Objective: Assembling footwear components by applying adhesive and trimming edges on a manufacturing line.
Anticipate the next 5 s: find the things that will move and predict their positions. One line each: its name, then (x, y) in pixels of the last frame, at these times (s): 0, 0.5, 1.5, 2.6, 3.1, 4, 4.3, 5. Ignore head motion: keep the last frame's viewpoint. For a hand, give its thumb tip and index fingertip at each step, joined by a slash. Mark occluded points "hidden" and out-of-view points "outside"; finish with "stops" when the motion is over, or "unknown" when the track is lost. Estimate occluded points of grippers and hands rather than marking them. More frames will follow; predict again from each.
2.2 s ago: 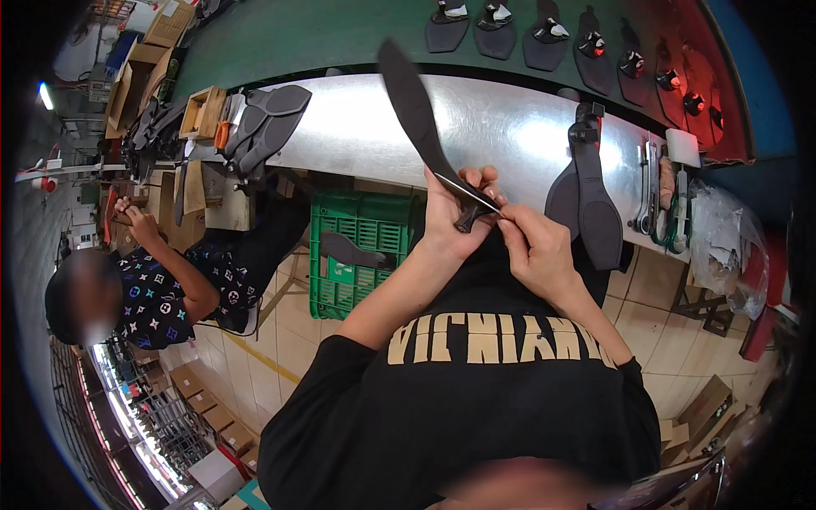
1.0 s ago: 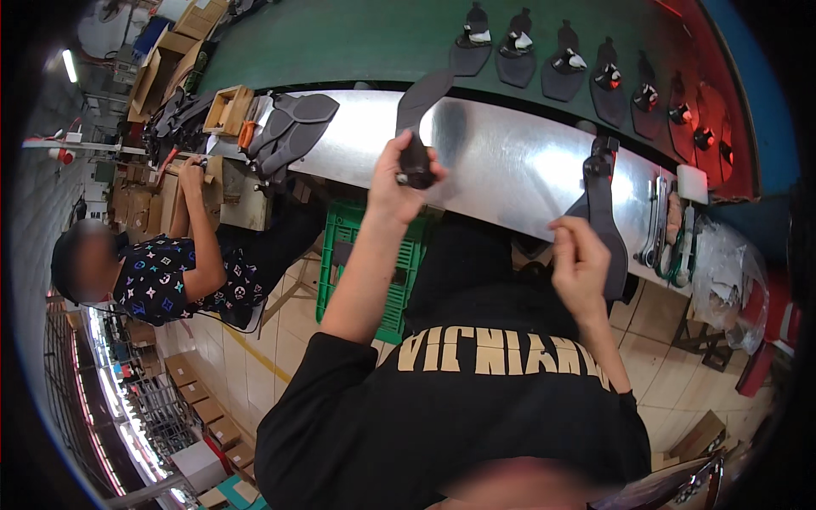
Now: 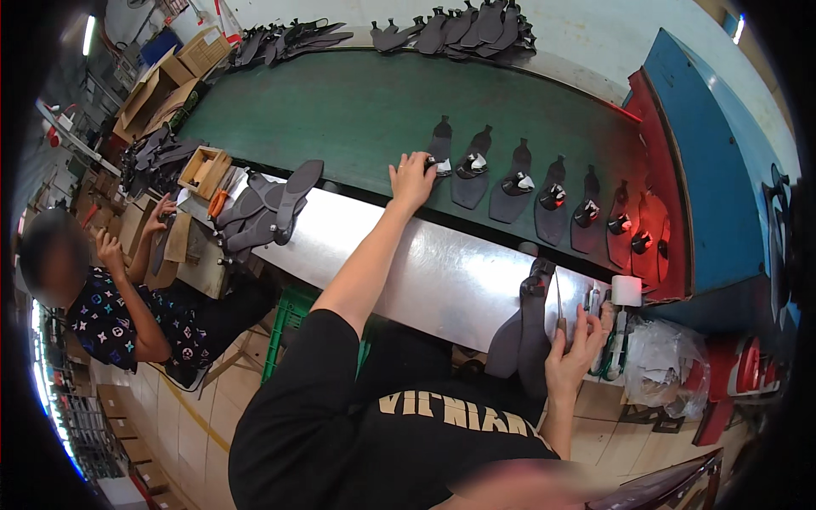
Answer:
black sole with glossy heel: (437, 156) (496, 348) (468, 361) (463, 365) (462, 366) (455, 358) stops
left hand: (438, 167)/(428, 156) (457, 318)/(468, 300) (422, 343)/(432, 319) (423, 355)/(432, 330) (425, 358)/(438, 337) (425, 349)/(446, 329) stops
right hand: (563, 333)/(581, 307) (534, 328)/(526, 308) (465, 382)/(482, 363) (467, 381)/(472, 351) (467, 379)/(468, 350) (458, 367)/(457, 357) (463, 360)/(459, 356) (450, 379)/(452, 365)

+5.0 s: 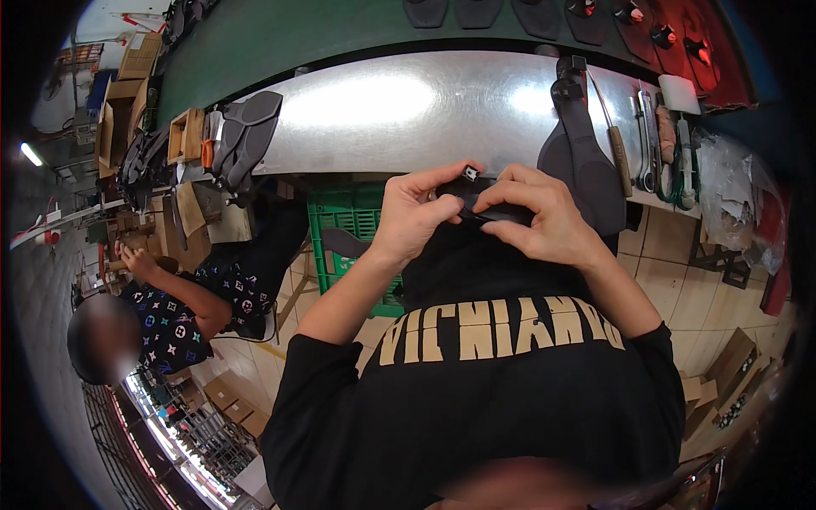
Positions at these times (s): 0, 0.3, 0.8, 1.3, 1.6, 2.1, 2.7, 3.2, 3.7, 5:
thin metal tool with wooden handle: (612, 134) (612, 134) (612, 134) (612, 134) (612, 134) (612, 134) (566, 168) (467, 193) (456, 203) (446, 209)
black sole with glossy heel: (487, 201) (487, 200) (484, 205) (483, 215) (482, 218) (485, 154) (433, 111) (476, 118) (495, 138) (382, 134)
left hand: (456, 201)/(469, 163) (459, 200)/(476, 161) (447, 177)/(472, 159) (457, 167)/(473, 192) (457, 176)/(468, 200) (356, 152)/(385, 154) (408, 151)/(431, 147) (436, 156)/(448, 166) (377, 160)/(436, 176) (382, 148)/(419, 162)
right hand: (493, 226)/(490, 206) (489, 228)/(493, 205) (485, 229)/(490, 207) (485, 217)/(503, 211) (485, 217)/(498, 208) (598, 124)/(605, 104) (559, 169)/(546, 133) (488, 202)/(473, 170) (475, 220)/(463, 180) (472, 225)/(470, 222)

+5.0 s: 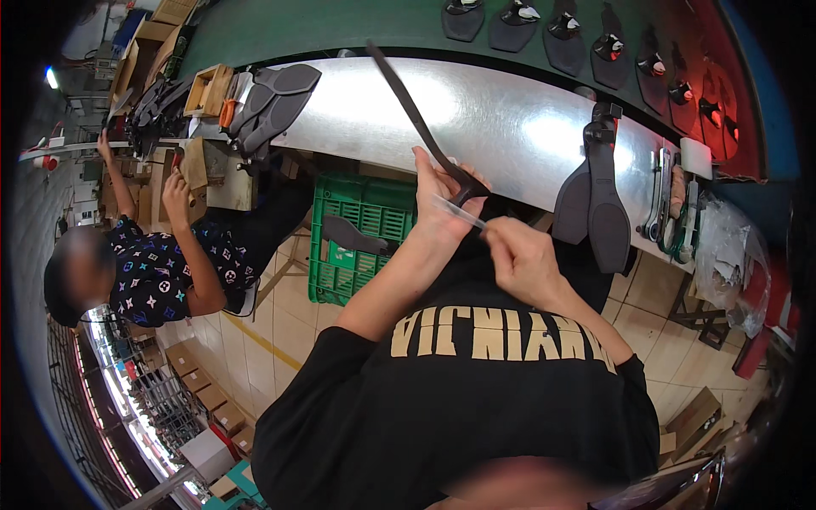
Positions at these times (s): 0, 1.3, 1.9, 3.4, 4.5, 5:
thin metal tool with wooden handle: (472, 219) (485, 211) (531, 192) (530, 171) (532, 159) (646, 146)
black sole with glossy heel: (427, 134) (296, 124) (296, 124) (296, 124) (296, 124) hidden
black sole with block heel: (354, 237) (357, 201) (476, 217) (480, 235) (502, 245) (309, 66)
left hand: (415, 148)/(451, 169) (351, 199)/(342, 179) (481, 165)/(487, 138) (485, 188)/(497, 183) (495, 206)/(501, 185) (268, 104)/(247, 95)
right hand: (491, 240)/(490, 236) (490, 229)/(485, 212) (488, 220)/(480, 217) (501, 202)/(500, 176) (510, 193)/(500, 175) (618, 178)/(619, 147)

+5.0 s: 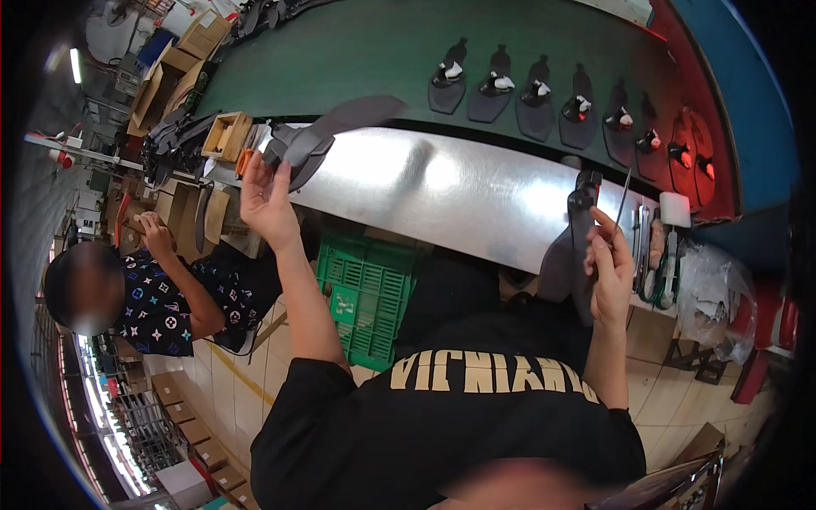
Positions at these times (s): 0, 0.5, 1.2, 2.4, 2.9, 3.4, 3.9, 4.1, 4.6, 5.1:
thin metal tool with wooden handle: (621, 207) (614, 220) (612, 242) stops
black sole with glossy heel: (447, 80) (447, 80) (543, 220) (508, 272) (509, 275) (504, 287) (491, 276) stops
left hand: (289, 164)/(270, 153) (418, 80)/(395, 66) (498, 211)/(506, 187) (466, 262)/(471, 235) (468, 269)/(477, 242) (465, 283)/(484, 262) (467, 272)/(488, 249) (468, 272)/(487, 246) (468, 275)/(485, 245) (469, 258)/(488, 239)
right hand: (596, 238)/(597, 210) (615, 238)/(618, 216) (576, 242)/(581, 201) (510, 293)/(513, 256) (510, 295)/(513, 260) (504, 300)/(506, 265) (503, 289)/(502, 276) (500, 291)/(501, 279) (491, 305)/(496, 287) (507, 284)/(516, 270)

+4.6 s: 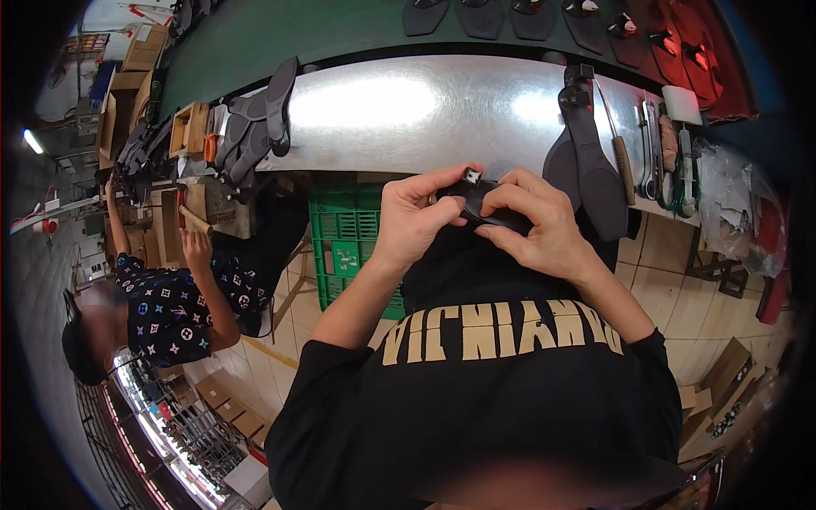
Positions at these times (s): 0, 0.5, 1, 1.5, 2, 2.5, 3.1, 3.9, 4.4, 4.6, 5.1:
thin metal tool with wooden handle: (617, 143) (617, 143) (617, 143) (617, 143) (630, 103) (477, 178) (503, 179) (472, 196) (531, 204) (562, 171) (622, 140)
black sole with glossy heel: (485, 203) (490, 200) (481, 212) (496, 225) (439, 99) (499, 117) (513, 134) (506, 100) (368, 67) (250, 92) (263, 141)
left hand: (457, 202)/(468, 164) (453, 182)/(473, 157) (471, 196)/(483, 190) (462, 203)/(466, 199) (401, 140)/(417, 131) (439, 146)/(458, 149) (401, 134)/(450, 155) (412, 142)/(450, 157) (309, 126)/(345, 125) (227, 158)/(254, 138) (373, 18)/(351, 8)
right hand: (489, 233)/(491, 211) (503, 205)/(510, 187) (498, 207)/(510, 197) (526, 191)/(528, 178) (628, 140)/(628, 115) (493, 193)/(480, 162) (509, 189)/(484, 170) (494, 224)/(494, 221) (542, 229)/(538, 229) (575, 197)/(570, 200) (625, 154)/(627, 131)

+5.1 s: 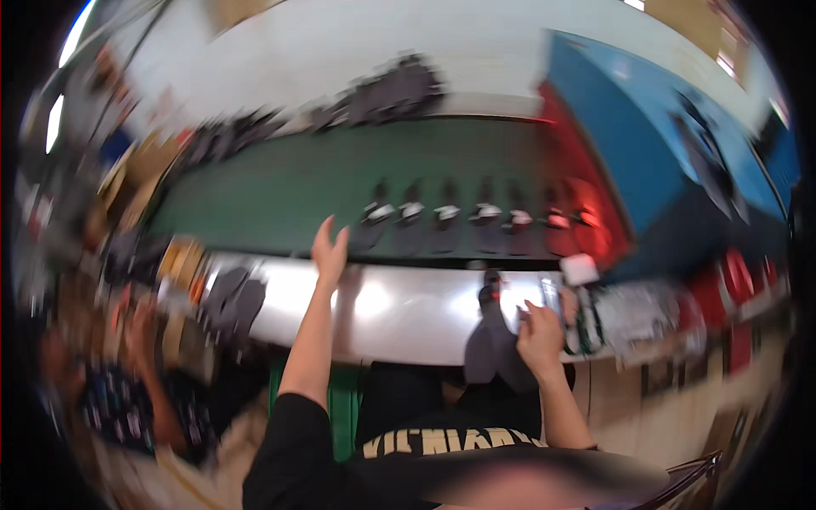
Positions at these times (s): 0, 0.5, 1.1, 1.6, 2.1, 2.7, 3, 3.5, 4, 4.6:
black sole with glossy heel: (372, 219) (377, 216) (467, 349) (420, 352) (426, 348) (431, 351) (435, 357) (425, 354) (427, 349) (420, 356)
left hand: (343, 230)/(328, 217) (359, 215)/(355, 205) (420, 357)/(426, 340) (395, 354)/(396, 330) (400, 353)/(402, 329) (401, 363)/(410, 340) (406, 367)/(419, 344) (408, 359)/(419, 333) (411, 352)/(421, 328) (413, 354)/(426, 348)
right hand: (528, 322)/(528, 304) (523, 322)/(532, 298) (467, 334)/(478, 336) (437, 377)/(438, 344) (439, 372)/(435, 340) (440, 371)/(433, 340) (440, 376)/(431, 346) (431, 376)/(429, 362) (431, 373)/(434, 359) (439, 363)/(439, 344)

